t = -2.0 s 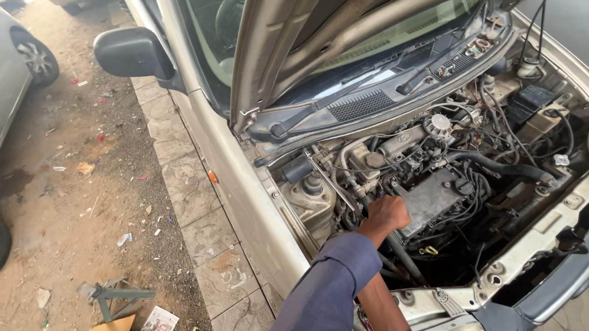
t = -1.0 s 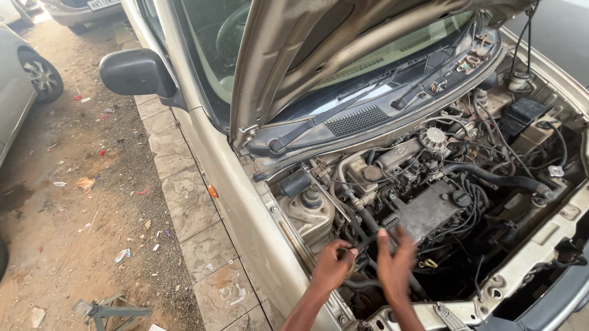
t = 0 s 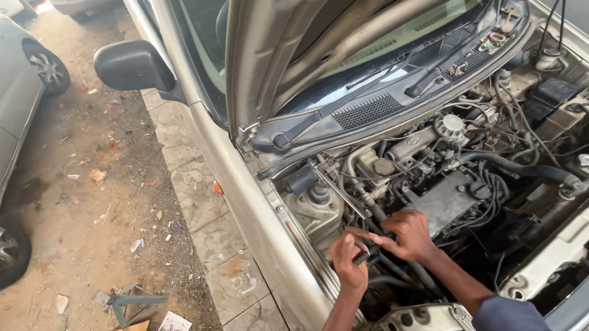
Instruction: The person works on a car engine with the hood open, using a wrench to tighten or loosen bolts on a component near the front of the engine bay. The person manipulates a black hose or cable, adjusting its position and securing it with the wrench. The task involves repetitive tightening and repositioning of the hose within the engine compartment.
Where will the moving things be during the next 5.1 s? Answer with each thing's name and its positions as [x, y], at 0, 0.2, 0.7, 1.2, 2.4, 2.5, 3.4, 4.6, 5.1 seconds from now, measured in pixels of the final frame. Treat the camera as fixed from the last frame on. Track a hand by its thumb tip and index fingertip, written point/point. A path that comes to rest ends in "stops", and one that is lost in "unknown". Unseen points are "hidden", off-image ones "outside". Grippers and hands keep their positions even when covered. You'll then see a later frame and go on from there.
T-handle socket wrench with black grip: [361, 215] [361, 218] [356, 226] [348, 230] [411, 261] [419, 265] outside outside outside
small metal bolt: hidden hidden hidden [325, 269] [365, 263] [370, 268] outside outside outside
left hand: [348, 235]/[366, 238] [326, 240]/[347, 249] [306, 255]/[332, 266] [284, 248]/[309, 264] [363, 240]/[362, 262] [369, 246]/[366, 268] outside outside outside
right hand: [372, 240]/[393, 234] [372, 242]/[390, 239] [370, 251]/[385, 248] [364, 251]/[378, 256] [458, 264]/[451, 299] [468, 270]/[458, 300] outside outside outside

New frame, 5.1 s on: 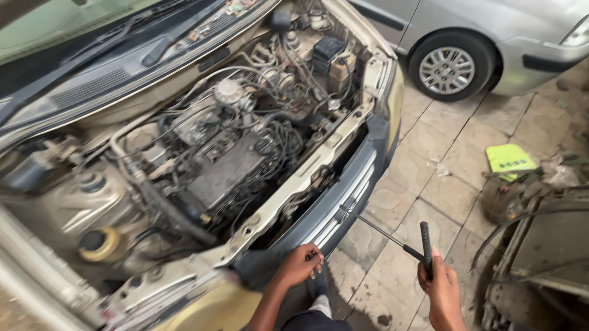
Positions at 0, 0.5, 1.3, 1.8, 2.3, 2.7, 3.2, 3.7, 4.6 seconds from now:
T-handle socket wrench with black grip: [401, 246] [395, 195] [348, 153] [327, 143] [325, 148] [345, 131] [365, 114] [345, 135] [227, 187]
left hand: [322, 255]/[320, 259] [336, 200]/[334, 172] [311, 192]/[306, 183] [289, 184]/[283, 175] [282, 189]/[283, 180] [305, 172]/[306, 163] [344, 161]/[330, 154] [329, 184]/[318, 180] [238, 214]/[232, 202]
right hand: [436, 252]/[428, 279] [424, 191]/[424, 217] [366, 125]/[366, 146] [330, 119]/[333, 136] [334, 128]/[338, 142] [360, 117]/[363, 128] [372, 101]/[378, 110] [355, 122]/[360, 128] [234, 173]/[237, 161]

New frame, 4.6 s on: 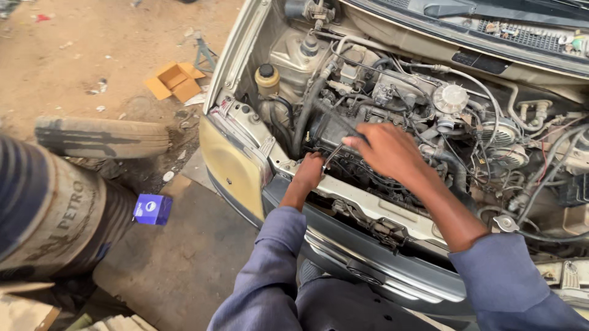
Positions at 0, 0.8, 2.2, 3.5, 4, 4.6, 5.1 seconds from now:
T-handle socket wrench with black grip: [339, 147] [334, 144] [325, 147] [326, 125] [320, 123] [325, 143] [332, 150]
left hand: [323, 172]/[332, 162] [321, 173]/[327, 166] [336, 129]/[316, 124] [329, 120]/[313, 142] [316, 111]/[307, 130] [323, 109]/[319, 104] [349, 119]/[358, 86]
right hand: [344, 141]/[363, 141] [339, 129]/[352, 124] [323, 147]/[344, 133] [318, 131]/[339, 111] [315, 127]/[325, 118] [325, 137]/[341, 142] [338, 148]/[333, 156]

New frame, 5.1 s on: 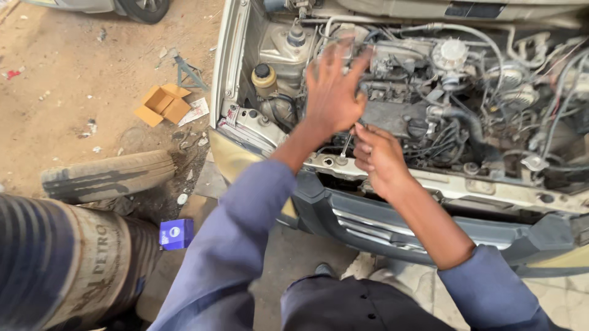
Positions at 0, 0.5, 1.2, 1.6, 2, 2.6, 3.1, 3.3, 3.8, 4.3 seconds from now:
T-handle socket wrench with black grip: [352, 131] [344, 133] [349, 126] [338, 134] [337, 124] [347, 124] [366, 129] [362, 126] [362, 119] [357, 109]
left hand: [361, 97]/[364, 62] [368, 86]/[349, 84] [380, 96]/[373, 78] [353, 106]/[355, 90] [343, 149]/[327, 129] [322, 115]/[328, 110] [389, 97]/[388, 92] [378, 88]/[393, 72] [380, 124]/[352, 101] [360, 125]/[348, 126]
right hand: [358, 128]/[354, 137] [351, 123]/[334, 136] [395, 97]/[390, 87] [341, 133]/[321, 89] [343, 120]/[352, 107] [345, 117]/[365, 98] [357, 139]/[365, 134] [352, 136]/[352, 129] [371, 154]/[382, 132] [346, 97]/[360, 86]

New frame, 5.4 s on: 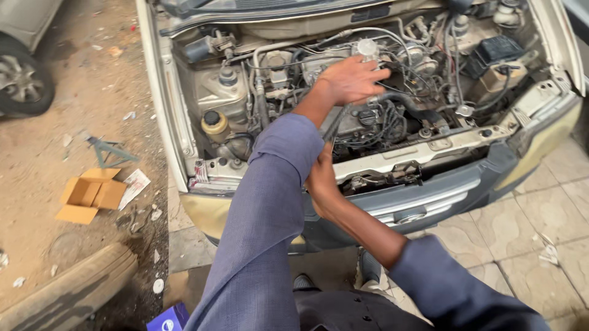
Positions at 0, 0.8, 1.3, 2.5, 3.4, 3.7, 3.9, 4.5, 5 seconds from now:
T-handle socket wrench with black grip: [333, 127] [315, 128] [325, 128] [324, 117] [327, 134] [323, 130] [326, 128] [329, 116] [325, 125]
left hand: [373, 92]/[384, 89] [312, 143]/[299, 139] [302, 130]/[302, 133] [330, 120]/[321, 124] [305, 113]/[307, 106] [313, 102]/[318, 90] [316, 99]/[322, 87] [331, 94]/[332, 85] [305, 105]/[288, 81]
right hand: [307, 150]/[309, 148] [335, 120]/[341, 120] [314, 107]/[344, 116] [323, 127]/[301, 136] [327, 130]/[349, 128] [329, 134]/[335, 136] [326, 132]/[337, 141] [333, 120]/[342, 137] [332, 118]/[334, 144]

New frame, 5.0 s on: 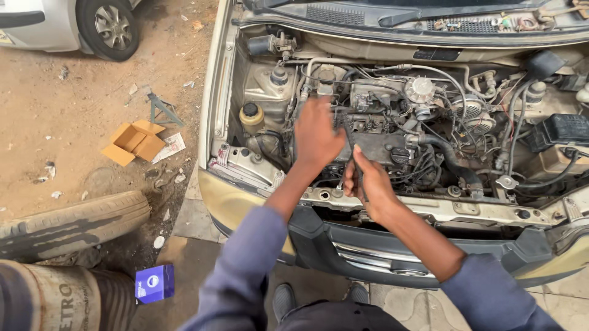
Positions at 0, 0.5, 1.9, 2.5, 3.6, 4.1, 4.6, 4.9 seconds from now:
T-handle socket wrench with black grip: [351, 152] [362, 162] [351, 139] [347, 130] [332, 125] [333, 144] [328, 144] [336, 144]
left hand: [338, 126]/[329, 99] [374, 168]/[348, 150] [362, 155]/[352, 149] [367, 150]/[353, 146] [338, 140]/[333, 134] [323, 139]/[324, 129] [312, 137]/[320, 129] [320, 133]/[328, 126]
right hand: [359, 147]/[353, 174] [368, 154]/[363, 176] [349, 140]/[348, 131] [357, 136]/[343, 117] [343, 131]/[347, 122] [340, 155]/[348, 124] [332, 156]/[351, 131] [337, 152]/[359, 136]

